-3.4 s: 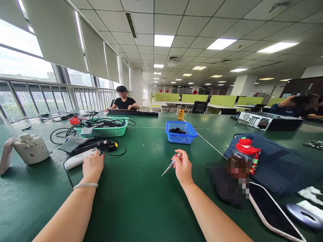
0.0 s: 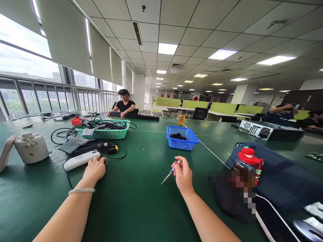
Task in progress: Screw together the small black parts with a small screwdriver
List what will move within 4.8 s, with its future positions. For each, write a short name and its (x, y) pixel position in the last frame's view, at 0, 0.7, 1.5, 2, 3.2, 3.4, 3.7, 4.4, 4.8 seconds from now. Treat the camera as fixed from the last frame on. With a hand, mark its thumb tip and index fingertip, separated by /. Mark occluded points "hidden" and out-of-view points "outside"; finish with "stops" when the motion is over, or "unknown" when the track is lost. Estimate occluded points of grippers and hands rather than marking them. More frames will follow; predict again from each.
small clear-handled screwdriver: (171, 172) (171, 172) (171, 173) (171, 173) (171, 173) (171, 173) (171, 173) (170, 169) (164, 171)
small black plug housing: (103, 160) (103, 161) (103, 163) (100, 166) (102, 162) (103, 161) (102, 163) (159, 175) (159, 177)
left hand: (104, 162)/(105, 158) (104, 162)/(102, 158) (104, 164)/(102, 157) (97, 153)/(96, 152) (103, 162)/(101, 156) (104, 163)/(102, 157) (103, 163)/(102, 161) (162, 179)/(164, 176) (163, 181)/(165, 177)
right hand: (175, 162)/(175, 159) (175, 162)/(174, 159) (175, 162)/(174, 160) (175, 162)/(175, 160) (175, 162)/(174, 159) (175, 162)/(174, 159) (174, 162)/(173, 159) (174, 166)/(173, 160) (168, 169)/(164, 165)

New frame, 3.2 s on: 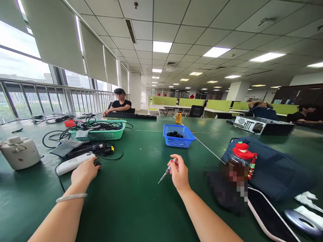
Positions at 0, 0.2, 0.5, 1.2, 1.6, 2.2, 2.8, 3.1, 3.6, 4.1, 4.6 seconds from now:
small clear-handled screwdriver: (168, 171) (168, 171) (167, 171) (166, 168) (160, 170) (163, 168) (163, 167) (162, 168) (162, 169) (161, 169) (164, 167)
small black plug housing: (97, 163) (99, 163) (97, 165) (156, 174) stops
left hand: (99, 164)/(97, 158) (100, 165)/(97, 159) (99, 165)/(97, 162) (159, 178)/(161, 174) (160, 179)/(162, 176) (160, 178)/(163, 175) (159, 179)/(163, 172) (159, 178)/(163, 172) (159, 180)/(162, 177) (160, 177)/(162, 176) (160, 178)/(163, 175)
right hand: (171, 160)/(170, 157) (171, 160)/(170, 157) (171, 160)/(170, 157) (170, 164)/(168, 158) (164, 167)/(160, 164) (167, 165)/(162, 163) (166, 166)/(162, 164) (166, 167)/(160, 165) (154, 180)/(146, 180) (161, 168)/(157, 170) (163, 166)/(159, 167)

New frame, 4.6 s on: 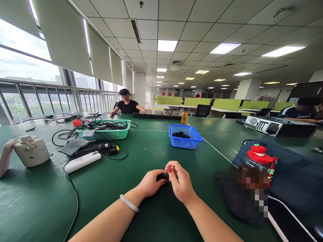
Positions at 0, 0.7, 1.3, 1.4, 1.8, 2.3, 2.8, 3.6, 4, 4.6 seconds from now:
small clear-handled screwdriver: (170, 170) (170, 170) (170, 171) (170, 171) (165, 177) (165, 185) (172, 178) (175, 174) (175, 175) (174, 179)
left hand: (166, 182)/(169, 178) (166, 181)/(169, 178) (166, 184)/(169, 178) (166, 184)/(169, 178) (165, 182)/(166, 185) (165, 183)/(168, 181) (166, 182)/(168, 180) stops
right hand: (169, 169)/(165, 170) (169, 169)/(165, 170) (169, 169)/(165, 170) (168, 169)/(165, 170) (161, 178)/(159, 179) (158, 180)/(163, 190) (167, 172)/(168, 181) (175, 165)/(174, 170) (173, 170)/(172, 176) (171, 174)/(169, 180)

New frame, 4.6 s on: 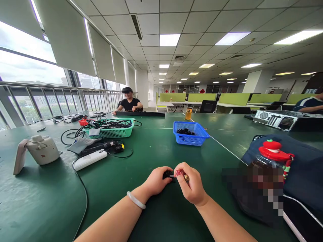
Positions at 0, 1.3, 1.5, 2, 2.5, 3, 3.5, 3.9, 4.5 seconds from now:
small clear-handled screwdriver: (181, 175) (167, 183) (168, 178) (182, 171) (173, 191) (175, 181) (186, 164) (179, 167) (176, 166)
left hand: (172, 178)/(174, 174) (165, 176)/(171, 168) (167, 175)/(171, 169) (168, 177)/(171, 169) (167, 177)/(171, 169) (167, 177)/(170, 165) (167, 178)/(168, 160) (168, 180)/(170, 160) (168, 181)/(172, 162)
right hand: (177, 170)/(175, 176) (153, 201)/(164, 200) (158, 193)/(167, 194) (188, 162)/(184, 176) (165, 190)/(170, 197) (170, 179)/(171, 186) (192, 152)/(188, 163) (179, 158)/(181, 163) (175, 163)/(175, 161)

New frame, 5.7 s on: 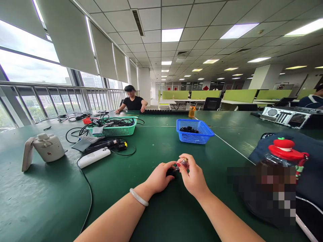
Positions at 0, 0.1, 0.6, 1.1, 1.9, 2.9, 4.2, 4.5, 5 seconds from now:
small clear-handled screwdriver: (181, 164) (180, 164) (188, 158) (186, 161) (185, 164) (185, 165) (183, 167) stops
small black plug housing: (171, 172) (172, 173) (171, 174) (171, 173) (173, 174) (113, 158) (102, 154) stops
left hand: (173, 178)/(178, 165) (173, 177)/(179, 166) (162, 167)/(168, 161) (169, 167)/(168, 165) (176, 179)/(176, 172) (111, 159)/(115, 155) (101, 157)/(105, 151) stops
right hand: (180, 162)/(179, 158) (178, 163)/(176, 158) (191, 157)/(189, 154) (189, 157)/(187, 155) (188, 158)/(187, 155) (189, 157)/(189, 155) (186, 157)/(187, 156) stops

